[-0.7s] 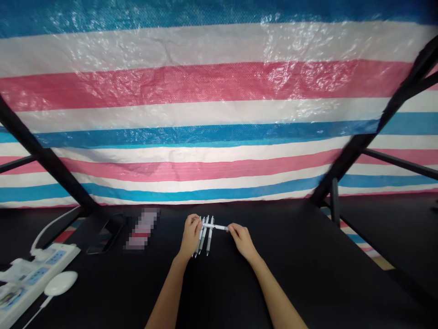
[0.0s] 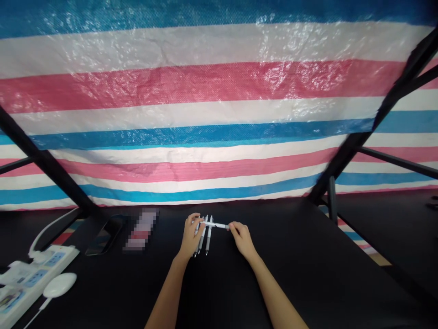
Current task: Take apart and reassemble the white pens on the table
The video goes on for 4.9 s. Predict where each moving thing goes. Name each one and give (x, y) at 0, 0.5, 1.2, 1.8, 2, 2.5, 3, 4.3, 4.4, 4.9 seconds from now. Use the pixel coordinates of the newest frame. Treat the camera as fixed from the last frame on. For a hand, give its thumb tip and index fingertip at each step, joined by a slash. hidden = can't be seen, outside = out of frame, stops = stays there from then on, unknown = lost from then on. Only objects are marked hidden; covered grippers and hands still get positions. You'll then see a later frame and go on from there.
white pen: (217, 225) (215, 228) (215, 227) (219, 230) (215, 231) (211, 225) (211, 226) (212, 230) (211, 229) (201, 225)
gray pen grip section: hidden hidden hidden hidden hidden (223, 224) (226, 226) (225, 233) (226, 232) (232, 226)
left hand: (202, 223)/(204, 222) (201, 223)/(203, 228) (201, 222)/(203, 228) (206, 225)/(206, 232) (203, 223)/(204, 235) (197, 221)/(198, 234) (198, 222)/(200, 233) (200, 223)/(202, 234) (201, 223)/(201, 236) (190, 218)/(190, 233)
right hand: (230, 222)/(226, 231) (226, 226)/(223, 232) (228, 223)/(226, 233) (231, 222)/(235, 238) (230, 224)/(230, 240) (229, 224)/(231, 213) (226, 227)/(225, 213) (222, 229)/(219, 231) (222, 230)/(219, 234) (228, 226)/(226, 225)

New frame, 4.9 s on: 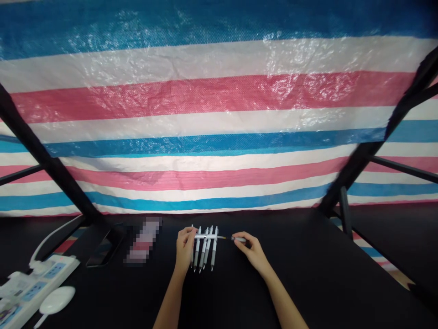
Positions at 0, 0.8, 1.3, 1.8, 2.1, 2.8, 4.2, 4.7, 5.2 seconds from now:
white pen: (207, 237) (206, 237) (216, 241) (217, 242) (218, 243) (219, 242) stops
left hand: (195, 229)/(195, 246) (193, 229)/(190, 247) (205, 235)/(206, 247) (205, 236)/(206, 249) (206, 237)/(206, 250) (207, 240)/(211, 240) (207, 239)/(210, 237) (202, 233)/(206, 243) (204, 235)/(208, 239)
right hand: (235, 239)/(232, 237) (234, 239)/(233, 237) (228, 243)/(225, 243) (229, 243)/(226, 244) (229, 243)/(226, 243) (231, 238)/(227, 246) (233, 236)/(227, 239) stops

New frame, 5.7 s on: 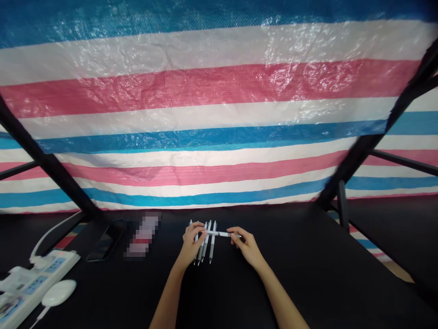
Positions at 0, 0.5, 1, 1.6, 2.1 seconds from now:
white pen: (218, 233) (218, 235) (209, 237) (210, 242) (208, 241)
gray pen grip section: (233, 236) (234, 237) (220, 249) (217, 258) (214, 256)
left hand: (204, 232)/(207, 232) (205, 233)/(207, 232) (205, 225)/(199, 215) stops
right hand: (231, 233)/(226, 231) (230, 233)/(225, 228) (218, 245)/(213, 232) (213, 250)/(209, 236) (214, 251)/(211, 246)

